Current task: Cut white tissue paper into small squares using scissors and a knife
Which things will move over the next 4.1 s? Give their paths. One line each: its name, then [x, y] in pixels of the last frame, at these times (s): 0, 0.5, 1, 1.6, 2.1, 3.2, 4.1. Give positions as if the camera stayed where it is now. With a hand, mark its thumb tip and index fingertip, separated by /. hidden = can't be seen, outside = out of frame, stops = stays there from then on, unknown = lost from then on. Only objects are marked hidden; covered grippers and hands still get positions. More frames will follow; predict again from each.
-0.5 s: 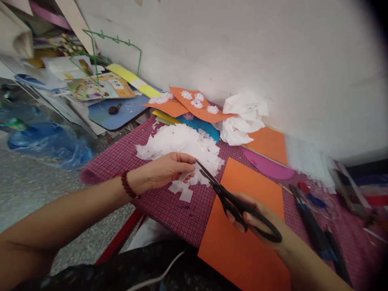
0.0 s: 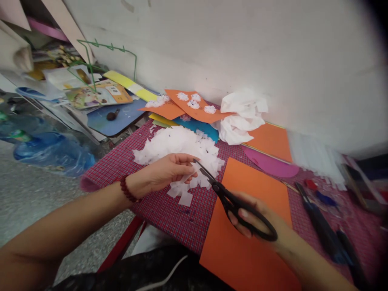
black-handled scissors: [229, 199] [232, 198] [240, 198] [231, 206] [219, 201] [253, 219] [302, 183]
white tissue paper strip: [196, 171] [195, 168] [202, 168] [192, 169] [188, 177] hidden hidden
left hand: [198, 172]/[199, 163] [190, 167]/[191, 162] [200, 173]/[198, 173] [189, 165]/[186, 171] [189, 177]/[185, 183] [199, 213]/[203, 214] [226, 189]/[230, 174]
right hand: [237, 210]/[218, 196] [245, 216]/[226, 208] [266, 212]/[238, 210] [250, 220]/[231, 217] [229, 214]/[214, 208] [252, 229]/[240, 217] [327, 208]/[293, 201]

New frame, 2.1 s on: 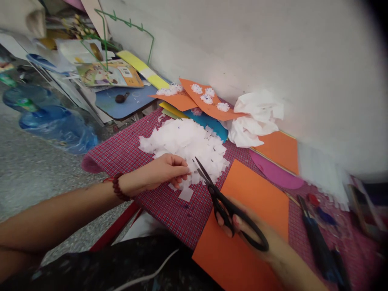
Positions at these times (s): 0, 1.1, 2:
black-handled scissors: [222, 201] [252, 223] [308, 196]
left hand: [193, 172]/[188, 177] [198, 209]/[202, 211] [231, 190]/[238, 176]
right hand: [231, 216]/[214, 207] [252, 234]/[238, 220] [338, 227]/[298, 214]

